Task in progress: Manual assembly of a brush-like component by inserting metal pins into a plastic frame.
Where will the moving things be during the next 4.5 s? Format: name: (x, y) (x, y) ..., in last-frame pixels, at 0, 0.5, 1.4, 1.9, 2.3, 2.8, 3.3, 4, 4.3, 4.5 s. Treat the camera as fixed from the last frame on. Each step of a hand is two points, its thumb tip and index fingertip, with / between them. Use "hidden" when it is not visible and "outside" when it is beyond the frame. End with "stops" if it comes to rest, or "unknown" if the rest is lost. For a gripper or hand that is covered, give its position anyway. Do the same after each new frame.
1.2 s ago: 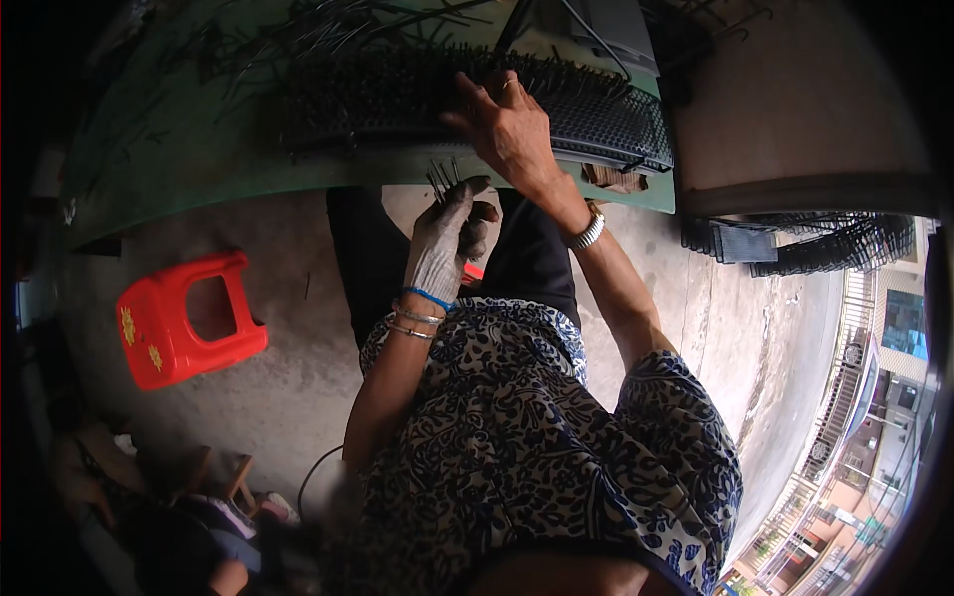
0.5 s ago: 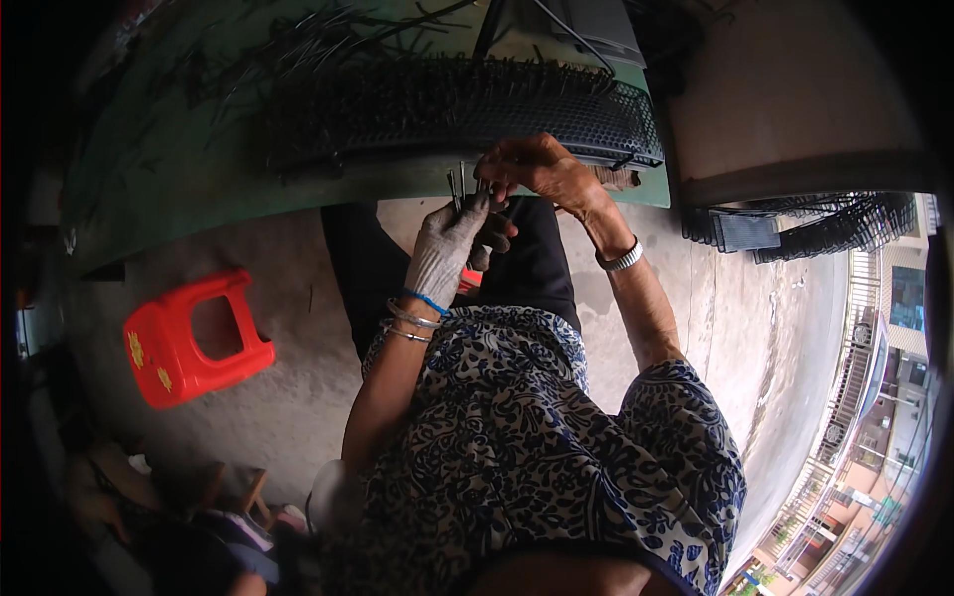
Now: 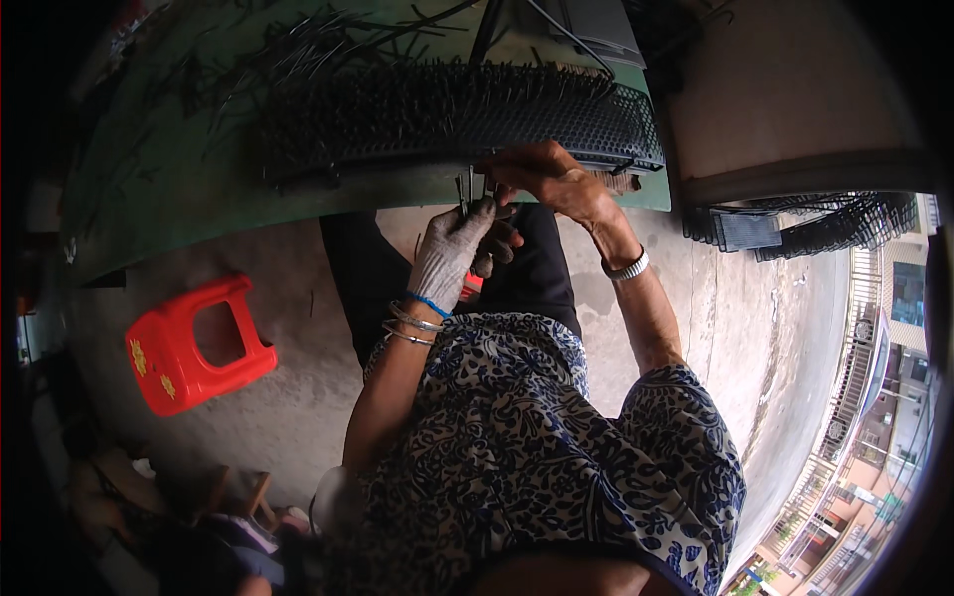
right hand: (512, 184)/(491, 154) (499, 168)/(491, 166) (505, 97)/(500, 86) (483, 170)/(474, 162) (492, 178)/(490, 177) (518, 89)/(521, 86) (511, 88)/(513, 87) (497, 97)/(495, 89) (491, 106)/(490, 94) (489, 103)/(490, 93)

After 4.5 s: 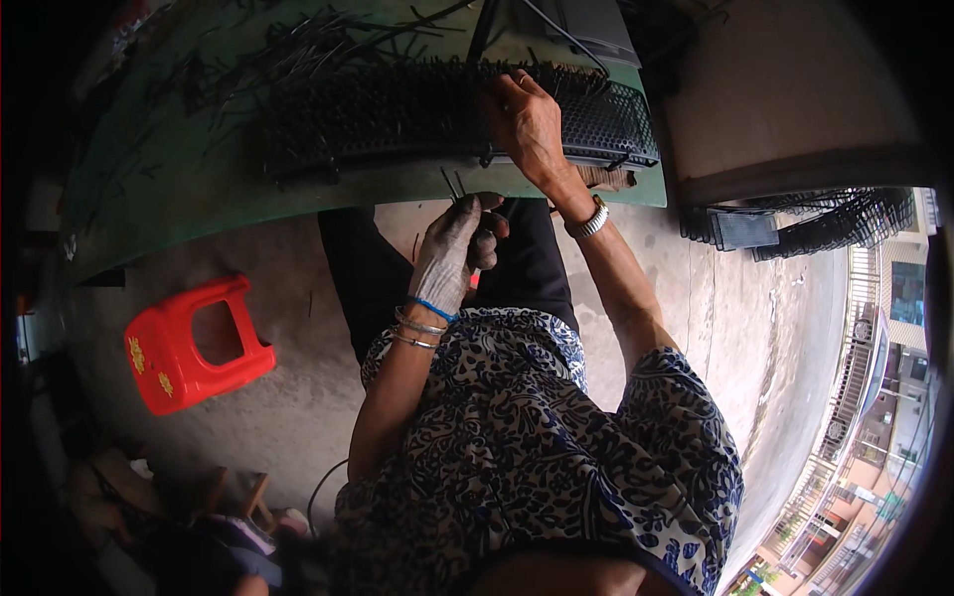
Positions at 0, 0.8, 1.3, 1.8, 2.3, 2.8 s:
bunch of thin dark pins: (453, 186) (458, 181) (451, 183) (465, 185) (467, 185) (472, 187)
left hand: (474, 198)/(499, 203) (475, 196)/(503, 199) (472, 195)/(494, 196) (485, 200)/(503, 213) (488, 201)/(509, 211) (493, 199)/(507, 213)
right hand: (486, 100)/(487, 90) (493, 102)/(495, 91) (504, 121)/(503, 119) (489, 82)/(493, 79) (473, 94)/(473, 85) (473, 94)/(470, 86)

